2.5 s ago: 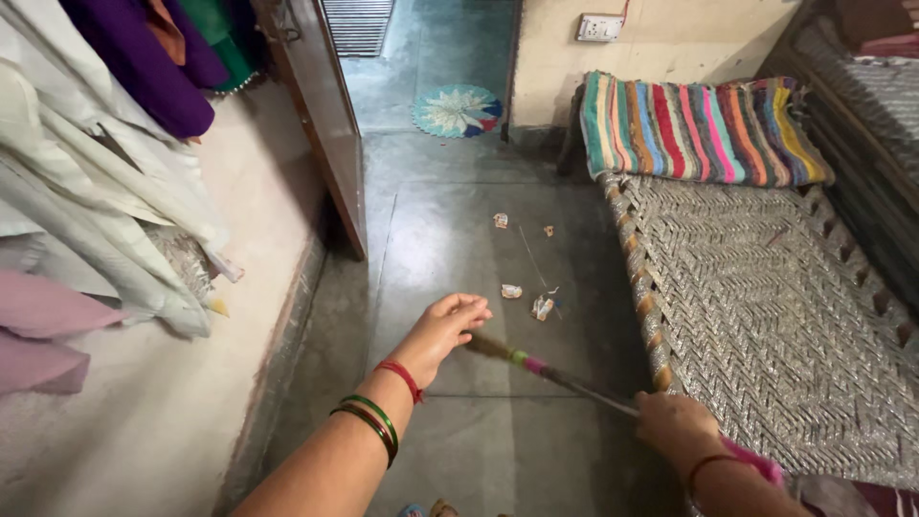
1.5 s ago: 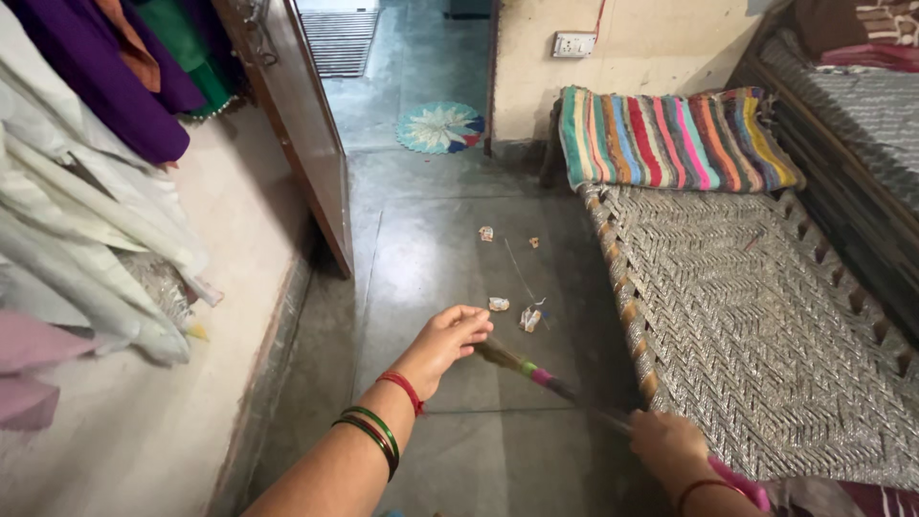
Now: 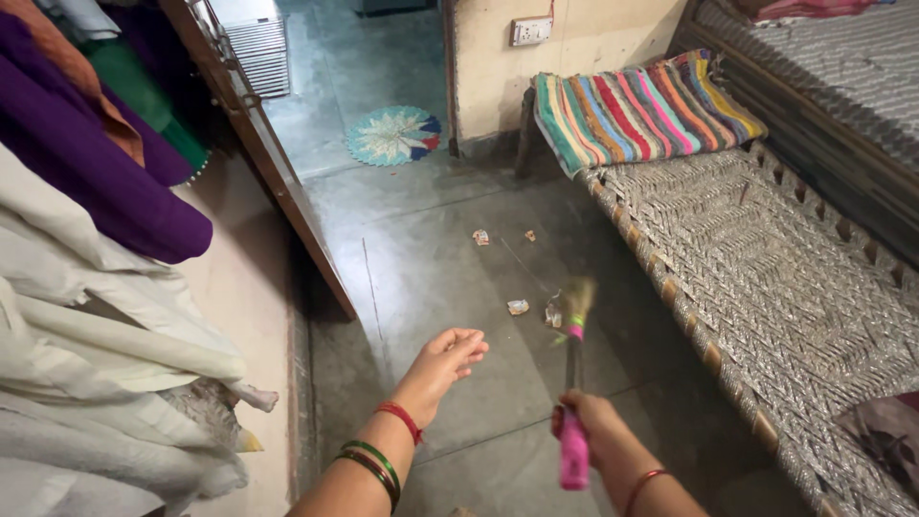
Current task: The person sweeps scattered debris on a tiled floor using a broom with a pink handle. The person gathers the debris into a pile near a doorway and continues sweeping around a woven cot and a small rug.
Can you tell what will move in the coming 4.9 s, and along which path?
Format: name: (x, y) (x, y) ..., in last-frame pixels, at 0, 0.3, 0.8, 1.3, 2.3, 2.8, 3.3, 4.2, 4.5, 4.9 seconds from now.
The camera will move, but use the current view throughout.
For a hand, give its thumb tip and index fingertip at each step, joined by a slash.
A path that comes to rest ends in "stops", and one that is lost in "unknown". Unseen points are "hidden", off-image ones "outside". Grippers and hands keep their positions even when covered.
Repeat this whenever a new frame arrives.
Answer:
grass broom with pink handle: (574, 381) (540, 415) (498, 398) (502, 426) (510, 402) (569, 424) (544, 385) (569, 367) (577, 376) (595, 407)
larger crumpled printed wrapper: (553, 314) (553, 314) (553, 314) (553, 314) (553, 314) (553, 314) (553, 314) (544, 229) stops
left hand: (474, 336)/(481, 341) (448, 342)/(456, 349) (427, 349)/(437, 355) (430, 359)/(439, 366) (448, 354)/(456, 361) (457, 352)/(464, 362) (472, 340)/(479, 348) (489, 318)/(493, 327) (482, 317)/(489, 325) (480, 321)/(488, 330)
right hand: (565, 395)/(562, 404) (503, 382)/(495, 386) (480, 410)/(480, 416) (482, 417)/(483, 421) (498, 426)/(506, 418) (539, 417)/(540, 419) (529, 409)/(534, 404) (575, 408)/(582, 381) (578, 412)/(589, 394) (573, 413)/(572, 419)

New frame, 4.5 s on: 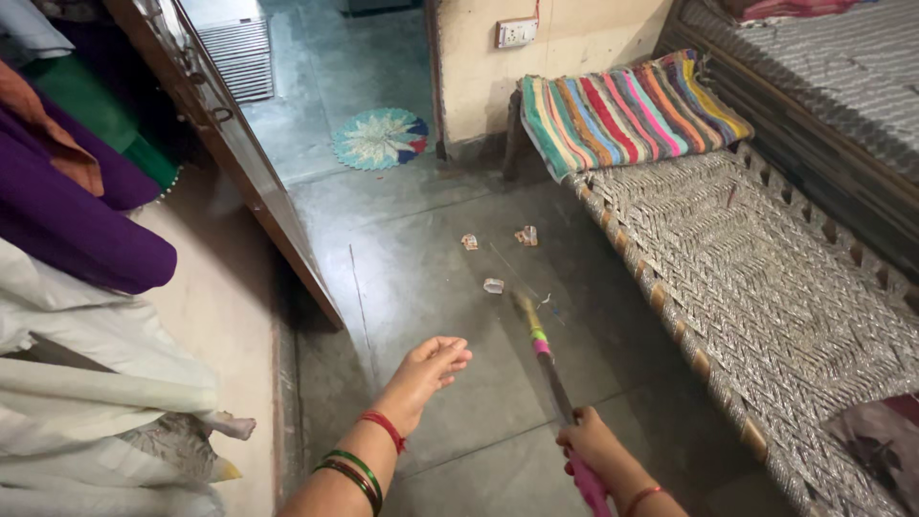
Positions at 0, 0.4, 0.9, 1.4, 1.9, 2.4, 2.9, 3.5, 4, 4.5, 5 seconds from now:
grass broom with pink handle: (559, 398) (578, 429) (559, 405) (596, 403) (630, 367) (609, 364) (639, 354) (620, 333) (594, 341) (568, 376) (559, 385)
left hand: (457, 344)/(465, 351) (455, 349)/(463, 357) (461, 351)/(469, 357) (481, 333)/(486, 341) (537, 303)/(540, 310) (555, 292)/(555, 301) (551, 283)/(552, 291) (538, 275)/(538, 284) (520, 281)/(522, 289) (479, 301)/(484, 309) (431, 320)/(440, 327)
right hand: (560, 437)/(571, 416) (555, 435)/(554, 441) (551, 431)/(566, 420) (582, 414)/(581, 418) (614, 376)/(610, 382) (607, 381)/(605, 384) (617, 360)/(617, 364) (618, 353)/(623, 347) (609, 356)/(606, 350) (568, 399)/(570, 406) (548, 407)/(549, 416)

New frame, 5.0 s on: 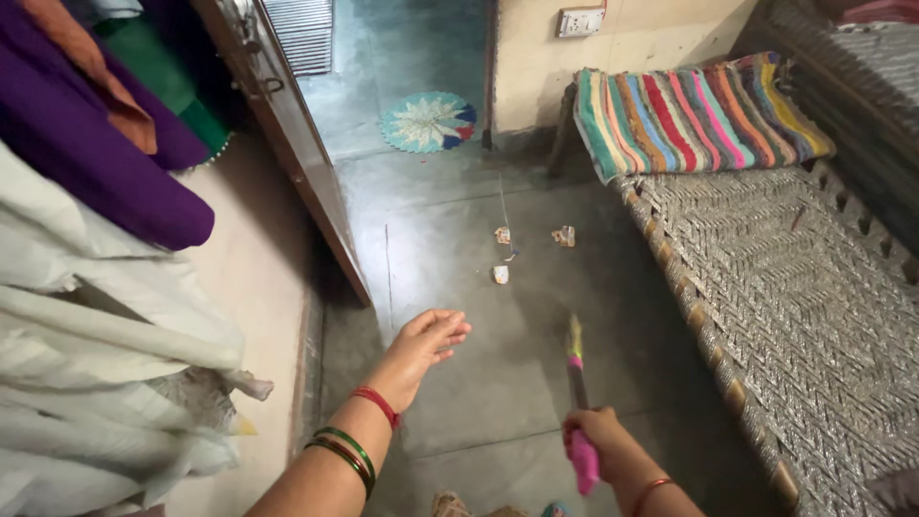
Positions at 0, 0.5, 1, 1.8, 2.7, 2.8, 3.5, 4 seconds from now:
grass broom with pink handle: (580, 398) (539, 397) (561, 379) (663, 379) (697, 357) (704, 362) (675, 358) (657, 357)
left hand: (452, 316)/(461, 324) (415, 316)/(426, 323) (432, 307)/(443, 314) (524, 298)/(526, 305) (581, 287)/(584, 293) (583, 285)/(585, 291) (570, 285)/(568, 293) (546, 284)/(546, 291)
right hand: (565, 418)/(565, 427) (531, 421)/(533, 425) (582, 436)/(592, 393) (703, 380)/(699, 379) (726, 380)/(732, 366) (741, 383)/(740, 366) (702, 380)/(702, 362) (689, 363)/(687, 366)

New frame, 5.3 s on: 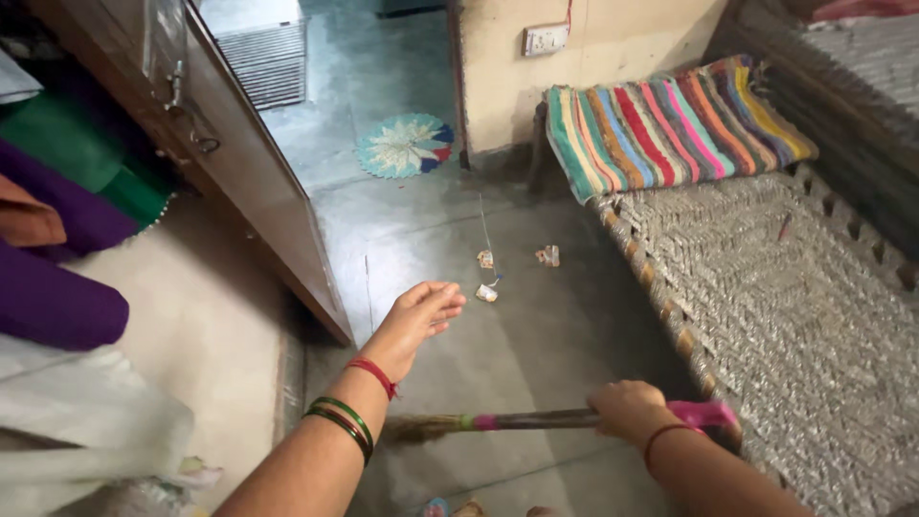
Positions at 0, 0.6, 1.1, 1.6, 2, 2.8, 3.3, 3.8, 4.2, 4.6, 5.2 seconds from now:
grass broom with pink handle: (560, 419) (526, 382) (415, 417) (488, 369) (454, 390) (444, 387) (512, 368) (523, 374) (547, 383) (566, 368) (590, 342)
left hand: (448, 289)/(456, 296) (382, 278)/(393, 287) (299, 298)/(317, 306) (326, 290)/(341, 299) (325, 284)/(341, 293) (306, 296)/(321, 304) (349, 289)/(363, 297) (363, 292)/(374, 301) (388, 280)/(399, 287) (403, 274)/(413, 282) (455, 259)/(461, 269)
right hand: (599, 432)/(599, 415) (557, 397)/(562, 383) (437, 432)/(445, 416) (509, 391)/(515, 381) (510, 371)/(500, 365) (464, 401)/(473, 389) (542, 384)/(548, 374) (558, 398)/(563, 399) (586, 384)/(588, 380) (597, 388)/(605, 379) (637, 362)/(635, 359)

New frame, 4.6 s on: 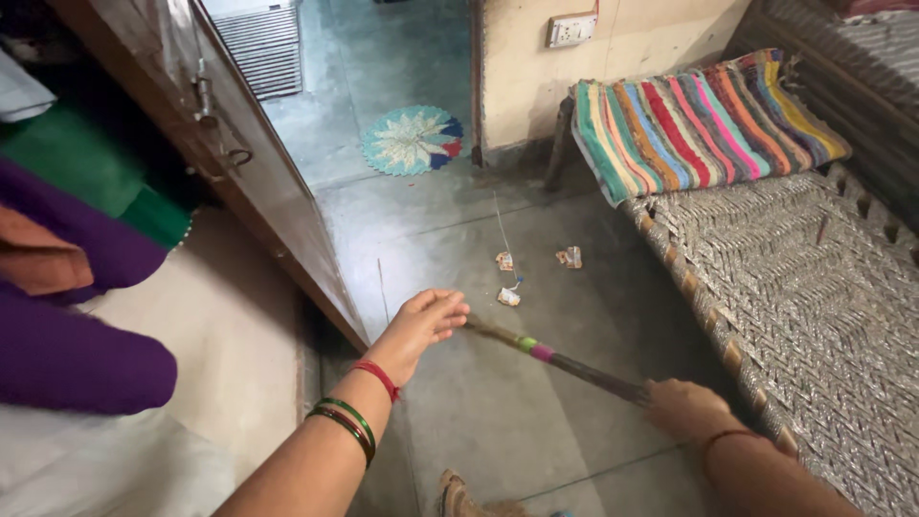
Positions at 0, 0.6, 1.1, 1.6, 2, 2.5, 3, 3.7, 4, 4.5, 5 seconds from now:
grass broom with pink handle: (610, 383) (635, 356) (661, 357) (695, 364) (712, 367) (664, 356) (509, 363) (504, 321) (516, 326) (534, 326) (479, 345)
left hand: (454, 296)/(461, 302) (510, 279)/(513, 287) (543, 272)/(546, 281) (582, 272)/(582, 280) (573, 268)/(574, 278) (519, 244)/(524, 253) (430, 256)/(437, 267) (363, 219)/(378, 226) (367, 224)/(381, 230) (393, 244)/(405, 252) (392, 254)/(404, 261)
right hand: (646, 405)/(651, 395) (689, 378)/(683, 373) (707, 370)/(700, 368) (739, 370)/(730, 361) (767, 375)/(751, 352) (684, 404)/(698, 399) (507, 382)/(510, 394) (516, 352)/(515, 328) (528, 356)/(529, 333) (513, 330)/(515, 337) (473, 361)/(476, 367)

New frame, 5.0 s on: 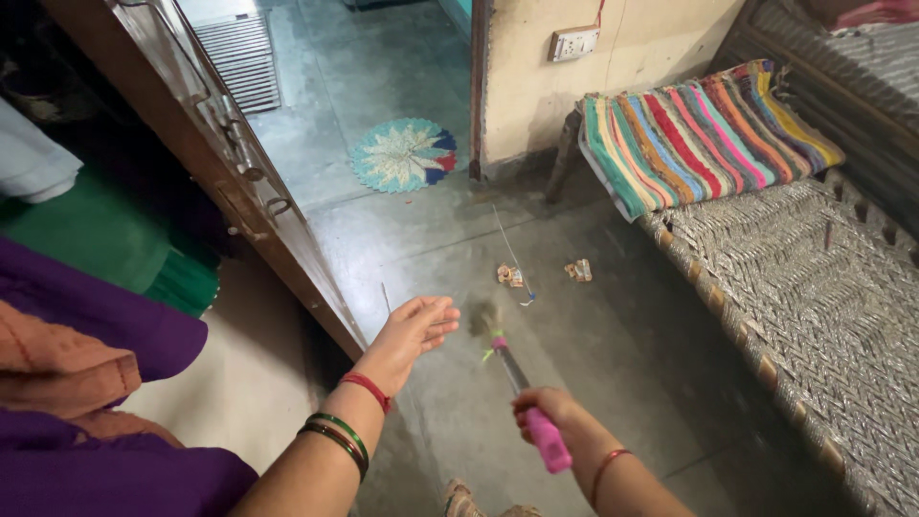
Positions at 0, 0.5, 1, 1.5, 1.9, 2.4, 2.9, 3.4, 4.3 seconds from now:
grass broom with pink handle: (518, 382) (587, 389) (566, 373) (593, 379) (619, 347) (704, 324) (667, 323) (675, 310) (672, 346)
white crumpled wrapper: (504, 273) (504, 273) (504, 273) (504, 273) (515, 219) (459, 237) stops
orange and white crumpled wrapper: (514, 277) (514, 277) (514, 277) (514, 277) (476, 257) stops
larger crumpled printed wrapper: (582, 270) (582, 270) (582, 270) (582, 270) (582, 270) (582, 270) (518, 256) (488, 265) (488, 265)
thin straw stick: (508, 246) (508, 246) (508, 246) (508, 246) (498, 230) stops
left hand: (440, 302)/(449, 307) (457, 290)/(464, 297) (485, 285)/(491, 294) (495, 281)/(499, 289) (550, 259)/(553, 268) (585, 255)/(583, 264) (607, 233)/(602, 245) (599, 251)/(593, 264) (571, 254)/(568, 266)
right hand: (514, 400)/(519, 406) (560, 399)/(561, 403) (567, 399)/(571, 388) (587, 394)/(587, 400) (623, 377)/(627, 358) (695, 343)/(694, 348) (687, 343)/(681, 329) (677, 331)/(680, 324) (664, 365)/(668, 363)

